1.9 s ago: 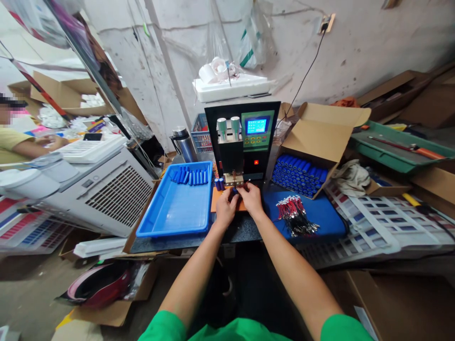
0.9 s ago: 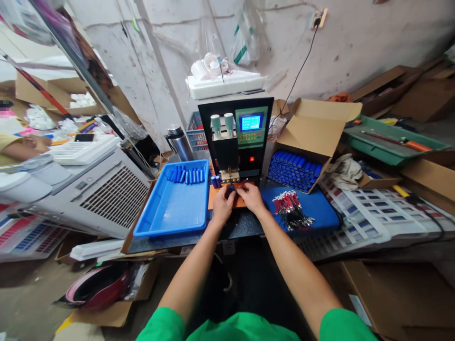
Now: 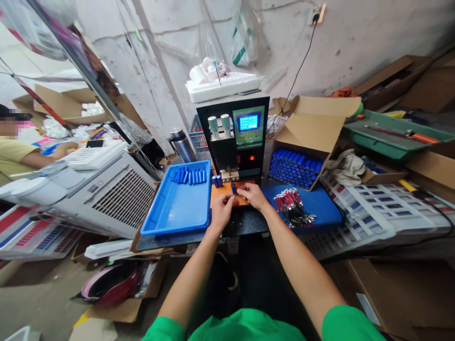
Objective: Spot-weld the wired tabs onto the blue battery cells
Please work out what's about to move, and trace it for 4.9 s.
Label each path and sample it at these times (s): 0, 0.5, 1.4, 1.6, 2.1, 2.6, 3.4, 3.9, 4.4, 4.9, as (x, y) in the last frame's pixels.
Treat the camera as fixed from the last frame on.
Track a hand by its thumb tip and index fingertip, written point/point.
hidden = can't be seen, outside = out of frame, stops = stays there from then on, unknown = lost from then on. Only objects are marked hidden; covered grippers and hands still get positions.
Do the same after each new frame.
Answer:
blue battery cell: (234, 189) (232, 187) (229, 185) (229, 186) (231, 187) (231, 188) (231, 189) (231, 189) (230, 192) (271, 171)
wire lead with metal tabs: (235, 194) (239, 189) (239, 186) (238, 185) (235, 184) (235, 184) (234, 185) (234, 184) (233, 191) hidden
left hand: (234, 197)/(236, 198) (233, 200)/(237, 193) (235, 187)/(235, 186) (234, 188)/(235, 186) (234, 190)/(234, 186) (232, 190)/(233, 186) (232, 191)/(232, 185) (233, 191)/(232, 186) (235, 192)/(235, 189) (275, 174)/(276, 165)
right hand: (237, 190)/(240, 193) (242, 185)/(244, 189) (240, 182)/(244, 187) (239, 182)/(243, 186) (235, 181)/(237, 186) (233, 182)/(235, 186) (232, 182)/(235, 186) (232, 182)/(234, 186) (243, 215)/(245, 219) (254, 253)/(253, 256)

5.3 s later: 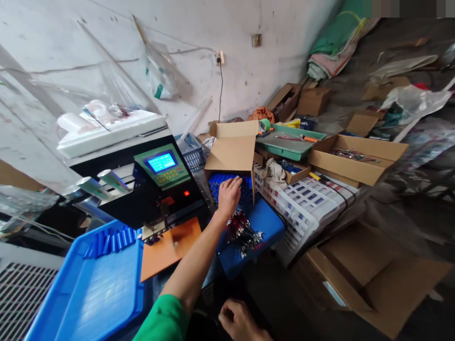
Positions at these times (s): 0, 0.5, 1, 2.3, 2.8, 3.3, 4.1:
wire lead with metal tabs: hidden hidden hidden (226, 234) (197, 264) (186, 273) (187, 262)
left hand: (239, 188)/(243, 179) (241, 189)/(243, 175) (216, 229)/(217, 215) (195, 281)/(198, 271) (197, 273)/(202, 268) (185, 277)/(188, 282) (151, 252)/(151, 245)
right hand: (222, 316)/(220, 319) (224, 315)/(223, 318) (222, 314)/(226, 317) (220, 225)/(225, 224) (197, 253)/(204, 248) (187, 268)/(189, 262) (185, 262)/(193, 261)

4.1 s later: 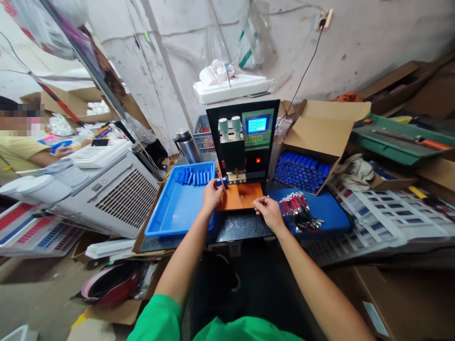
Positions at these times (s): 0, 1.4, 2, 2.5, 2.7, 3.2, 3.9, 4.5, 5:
blue battery cell: (218, 183) (236, 189) (236, 189) (236, 189) (236, 189) (237, 189) stops
wire lead with metal tabs: (252, 202) (241, 185) (242, 186) (242, 186) (242, 185) (242, 185) (245, 188) (245, 189) (240, 199)
left hand: (222, 186)/(222, 181) (240, 192)/(240, 185) (240, 192)/(239, 184) (240, 192)/(240, 186) (240, 192)/(240, 186) (241, 191)/(241, 186) (237, 196)/(236, 191) (241, 203)/(242, 205) (240, 202)/(240, 205)
right hand: (253, 201)/(255, 204) (241, 183)/(241, 186) (240, 183)/(240, 186) (240, 183)/(240, 186) (240, 183)/(240, 186) (242, 187)/(243, 189) (244, 187)/(247, 193) (243, 188)/(246, 193) (239, 200)/(242, 201)

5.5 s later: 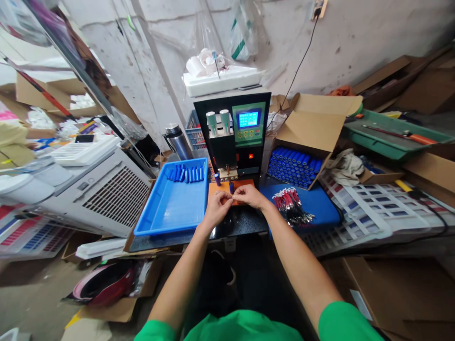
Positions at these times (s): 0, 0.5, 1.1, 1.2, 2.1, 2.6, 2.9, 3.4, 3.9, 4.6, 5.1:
wire lead with metal tabs: (232, 196) (236, 191) (236, 190) (236, 188) (234, 184) (233, 184) (233, 184) (233, 184) stops
left hand: (231, 199)/(231, 200) (232, 198)/(239, 191) (232, 193)/(231, 186) (234, 189)/(233, 188) (234, 190)/(234, 186) stops
right hand: (232, 197)/(235, 200) (237, 191)/(241, 195) (238, 187)/(242, 192) (238, 185)/(243, 190) (233, 179)/(236, 185) stops

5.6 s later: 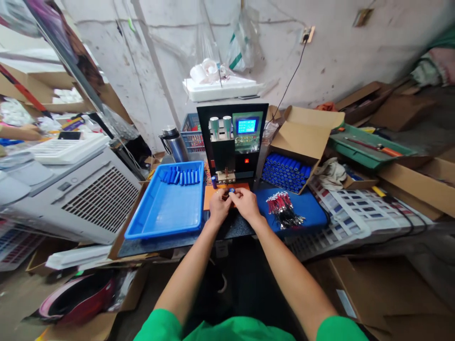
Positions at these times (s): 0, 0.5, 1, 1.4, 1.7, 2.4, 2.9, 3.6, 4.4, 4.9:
blue battery cell: (231, 192) (271, 172) hidden hidden hidden hidden hidden hidden hidden hidden
wire lead with metal tabs: hidden hidden hidden hidden hidden (279, 188) (288, 177) (283, 184) (232, 201) (241, 199)
left hand: (233, 194)/(231, 191) (234, 194)/(232, 190) (234, 194)/(233, 192) (235, 195)/(235, 194) (234, 195)/(235, 194) (235, 195)/(235, 193) (234, 195)/(234, 194) (238, 195)/(238, 193) (235, 203)/(236, 208) (217, 183)/(213, 177)
right hand: (231, 192)/(232, 193) (273, 176)/(272, 171) (296, 166)/(299, 159) (296, 171)/(297, 164) (283, 187)/(279, 189) (279, 182)/(279, 184) (288, 170)/(289, 171) (282, 176)/(283, 178) (234, 200)/(235, 201) (243, 198)/(244, 202)

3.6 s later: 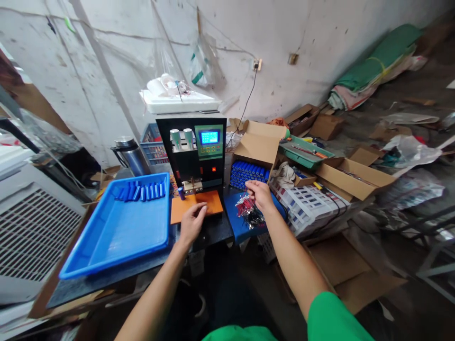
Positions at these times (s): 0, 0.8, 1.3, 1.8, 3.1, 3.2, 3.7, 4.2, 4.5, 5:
blue battery cell: (181, 193) (181, 193) (176, 196) (196, 203) stops
wire lead with metal tabs: (247, 190) (200, 213) (211, 209) (207, 203) (200, 198) (200, 198) (201, 198) (202, 200) (203, 201) (201, 209)
left hand: (207, 206)/(207, 204) (204, 215)/(205, 220) (185, 198)/(180, 191) (201, 205)/(202, 204) (200, 205)/(201, 201) (200, 205)/(201, 201) (200, 205)/(201, 201) (198, 205)/(198, 200) (197, 217)/(199, 217) (200, 211)/(201, 215)
right hand: (245, 183)/(247, 185) (202, 211)/(204, 212) (212, 208)/(213, 212) (210, 200)/(211, 203) (199, 196)/(200, 200) (199, 196)/(200, 200) (200, 198)/(201, 200) (202, 200)/(207, 206) (203, 199)/(209, 206) (201, 207)/(203, 209)

